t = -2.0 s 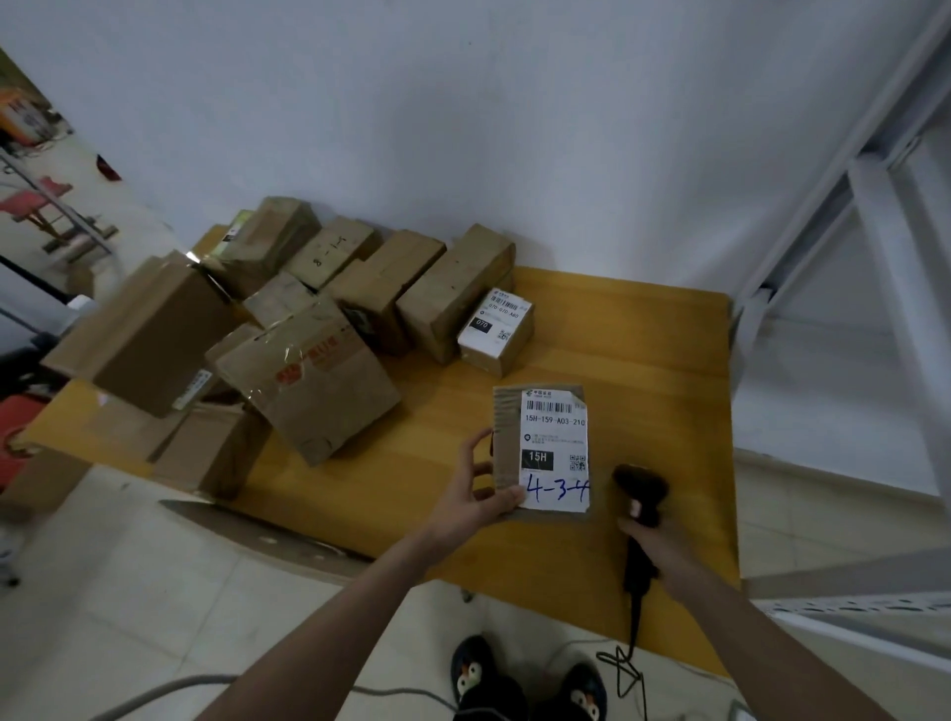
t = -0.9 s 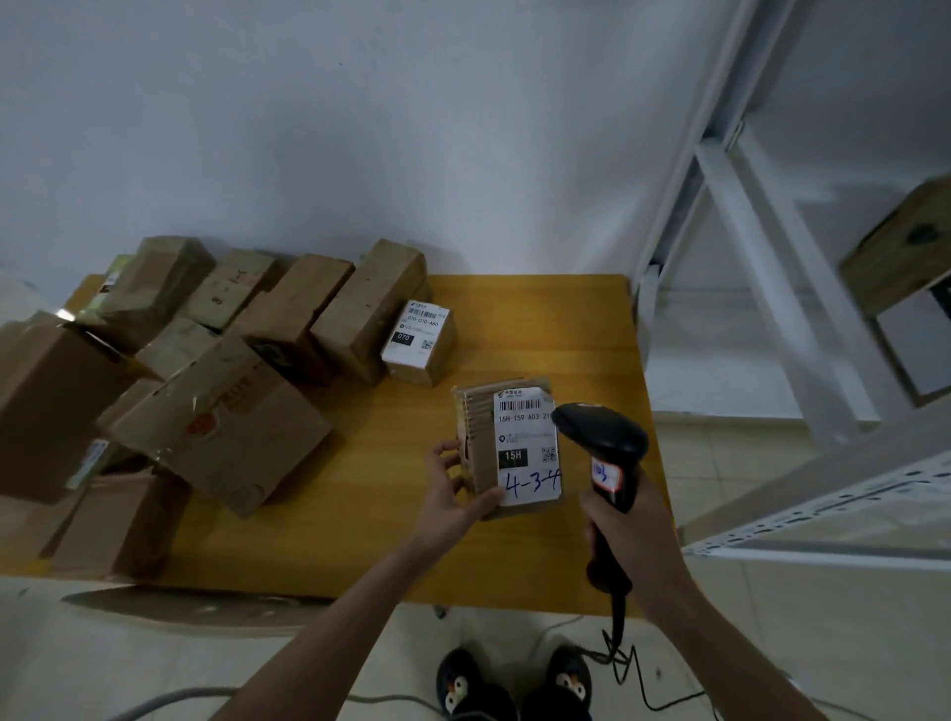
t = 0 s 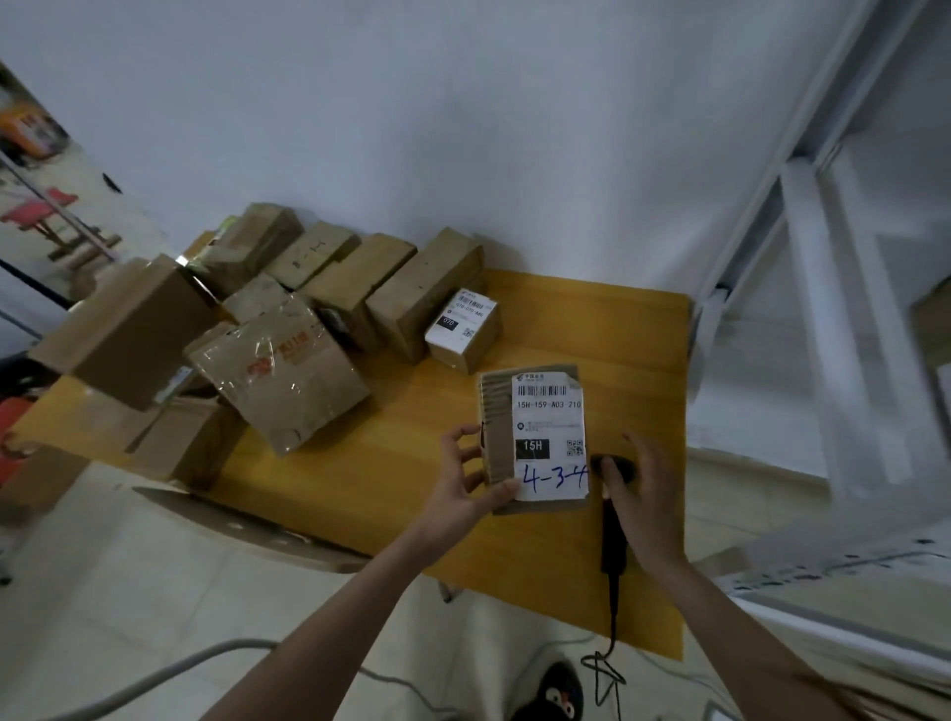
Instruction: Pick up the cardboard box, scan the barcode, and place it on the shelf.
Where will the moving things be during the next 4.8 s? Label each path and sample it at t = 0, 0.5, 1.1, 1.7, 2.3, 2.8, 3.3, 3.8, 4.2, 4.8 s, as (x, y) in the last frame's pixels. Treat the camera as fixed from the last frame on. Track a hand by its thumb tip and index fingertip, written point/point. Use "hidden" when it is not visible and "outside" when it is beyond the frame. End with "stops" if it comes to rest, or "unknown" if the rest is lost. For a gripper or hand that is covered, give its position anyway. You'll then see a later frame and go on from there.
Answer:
small cardboard box marked 4-3-4: (532, 439) (632, 625) outside hidden hidden hidden hidden hidden hidden hidden
left hand: (523, 483)/(485, 424) (584, 687)/(572, 552) outside unknown
right hand: (602, 459)/(623, 433) (661, 694)/(717, 603) unknown

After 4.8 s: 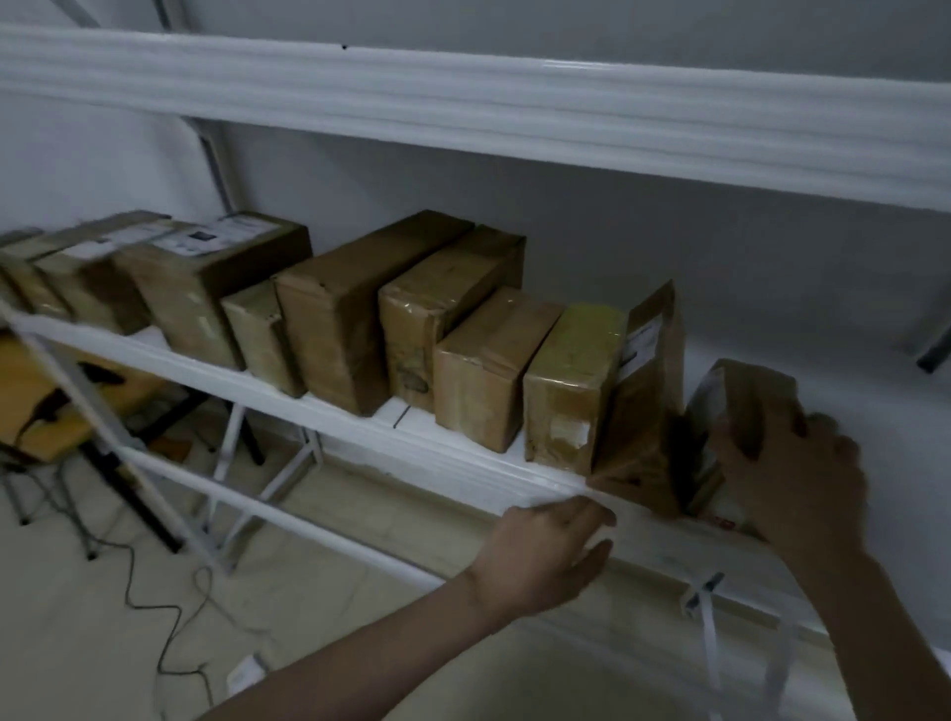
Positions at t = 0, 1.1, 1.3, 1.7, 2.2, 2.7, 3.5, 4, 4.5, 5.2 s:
black handheld barcode scanner: (62, 397) (62, 397) (62, 397) (62, 397) (62, 397) (62, 397) (62, 397) (62, 397) (62, 397) (76, 382)
small box with white 070 label: (103, 304) (103, 304) (103, 304) (103, 304) (103, 304) (103, 304) (109, 300) (103, 302) (64, 289) (13, 310)
left hand: (608, 544)/(610, 523) outside outside outside outside outside (86, 294)/(96, 288) (79, 293)/(89, 281) (34, 282)/(60, 272) outside/(5, 296)
right hand: (721, 420)/(780, 404) outside outside outside outside outside (89, 304)/(122, 294) (99, 296)/(115, 302) (55, 278)/(85, 284) (73, 376)/(91, 386)

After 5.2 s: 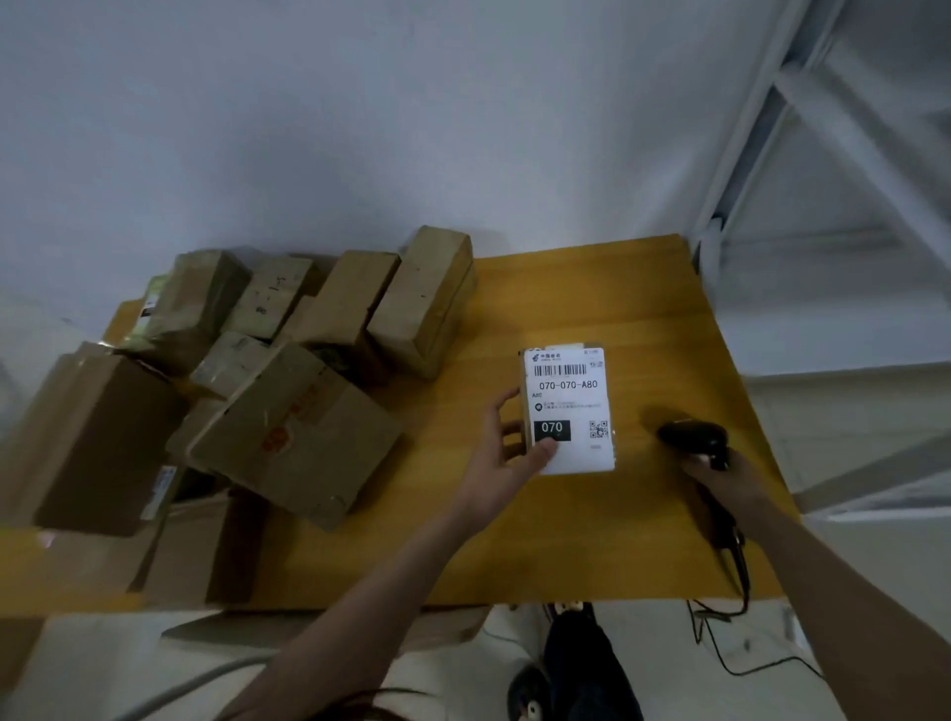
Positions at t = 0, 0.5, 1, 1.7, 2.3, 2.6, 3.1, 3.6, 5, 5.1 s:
black handheld barcode scanner: (704, 468) (688, 537) (710, 563) (626, 491) (638, 511) stops
small box with white 070 label: (568, 409) (605, 447) (600, 465) (488, 430) (694, 481) outside outside hidden hidden hidden
left hand: (552, 442)/(520, 391) (621, 494)/(560, 423) (601, 515)/(554, 443) (482, 475)/(436, 416) (667, 526)/(637, 454) (916, 656)/(893, 559) unknown
right hand: (684, 461)/(696, 460) (642, 531)/(651, 550) (670, 552)/(679, 576) (608, 482)/(616, 490) (748, 507)/(753, 441) outside unknown

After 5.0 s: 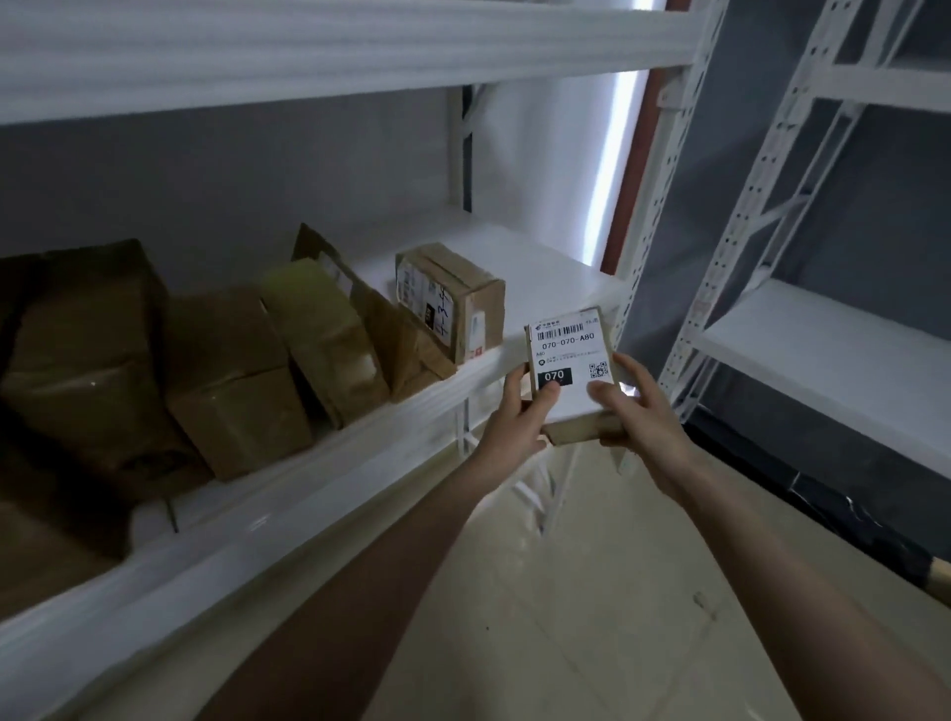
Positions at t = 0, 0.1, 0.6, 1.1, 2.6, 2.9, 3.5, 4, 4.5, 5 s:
small box with white 070 label: (574, 373) (569, 349) (529, 295) (516, 288) hidden hidden hidden hidden hidden hidden
left hand: (554, 382)/(540, 360) (556, 362)/(544, 344) (533, 336)/(522, 348) (516, 344)/(511, 350) unknown
right hand: (591, 384)/(606, 351) (586, 353)/(601, 323) (525, 310)/(537, 268) (524, 282)/(532, 281) unknown

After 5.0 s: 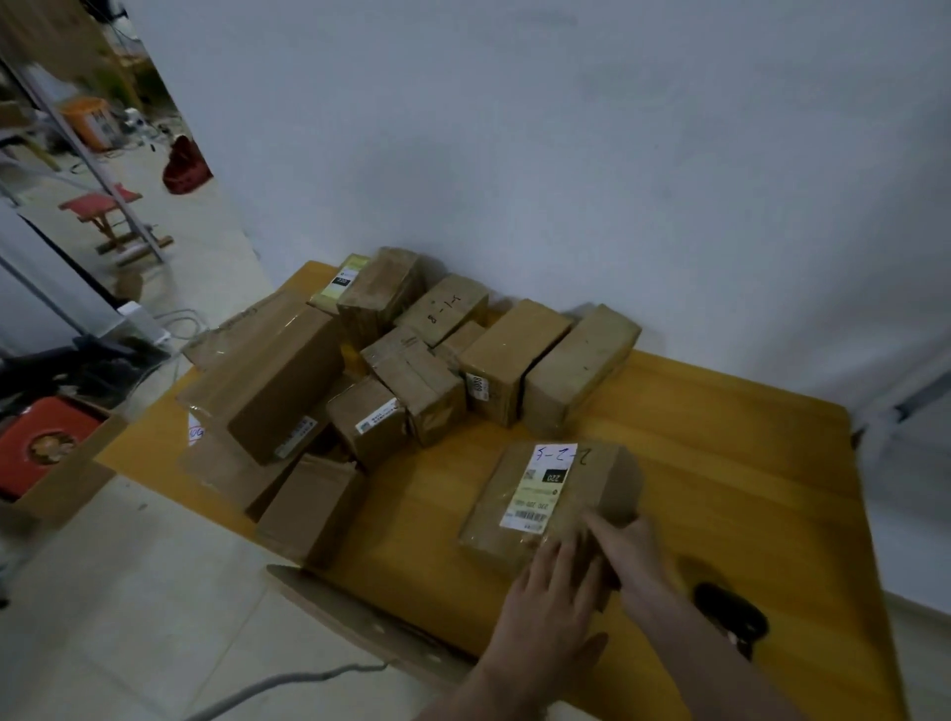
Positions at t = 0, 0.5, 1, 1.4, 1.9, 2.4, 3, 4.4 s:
black handheld barcode scanner: (734, 624) (734, 624) (734, 624) (734, 624) (734, 624) (730, 651) (724, 627) (800, 668)
wide flat cardboard box marked 2-2-5: (550, 505) (703, 582) outside outside (673, 557) (599, 530) (613, 512) (669, 607)
left hand: (616, 675)/(598, 569) (624, 597)/(583, 529) (852, 709)/(823, 563) outside/(844, 660) (654, 613)/(588, 563) (560, 583)/(519, 540) (575, 563)/(543, 518) (636, 717)/(571, 618)
right hand: (571, 512)/(595, 513) (813, 621)/(796, 589) outside/(846, 658) outside/(909, 684) (790, 628)/(794, 625) (710, 673)/(711, 669) (685, 668)/(695, 622) (785, 604)/(825, 600)

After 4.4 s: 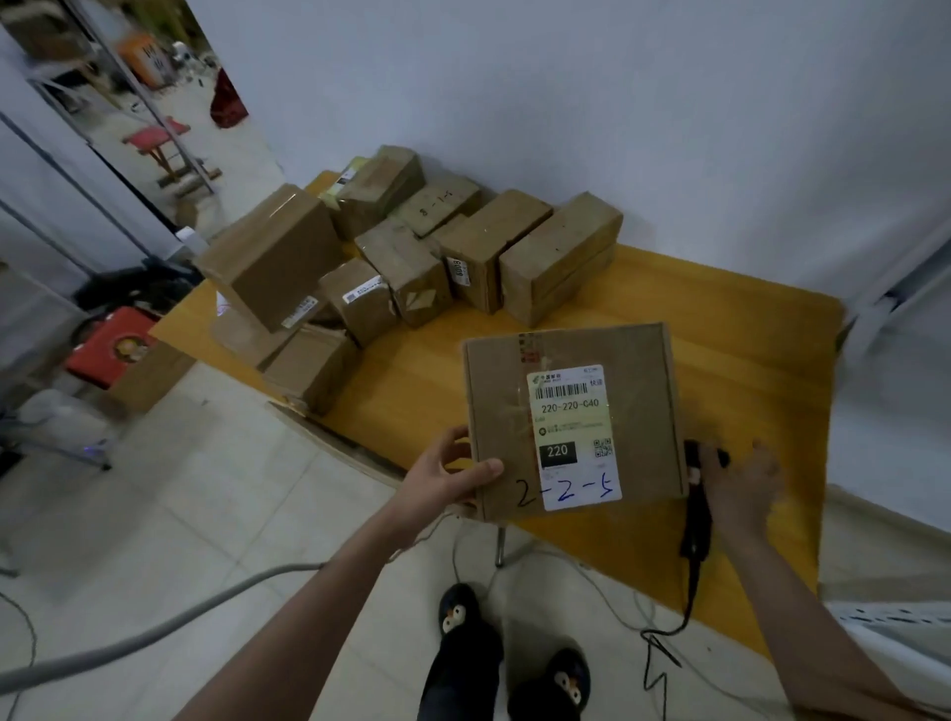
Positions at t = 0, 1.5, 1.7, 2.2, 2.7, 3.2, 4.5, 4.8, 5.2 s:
black handheld barcode scanner: (700, 491) outside hidden hidden hidden hidden hidden hidden hidden

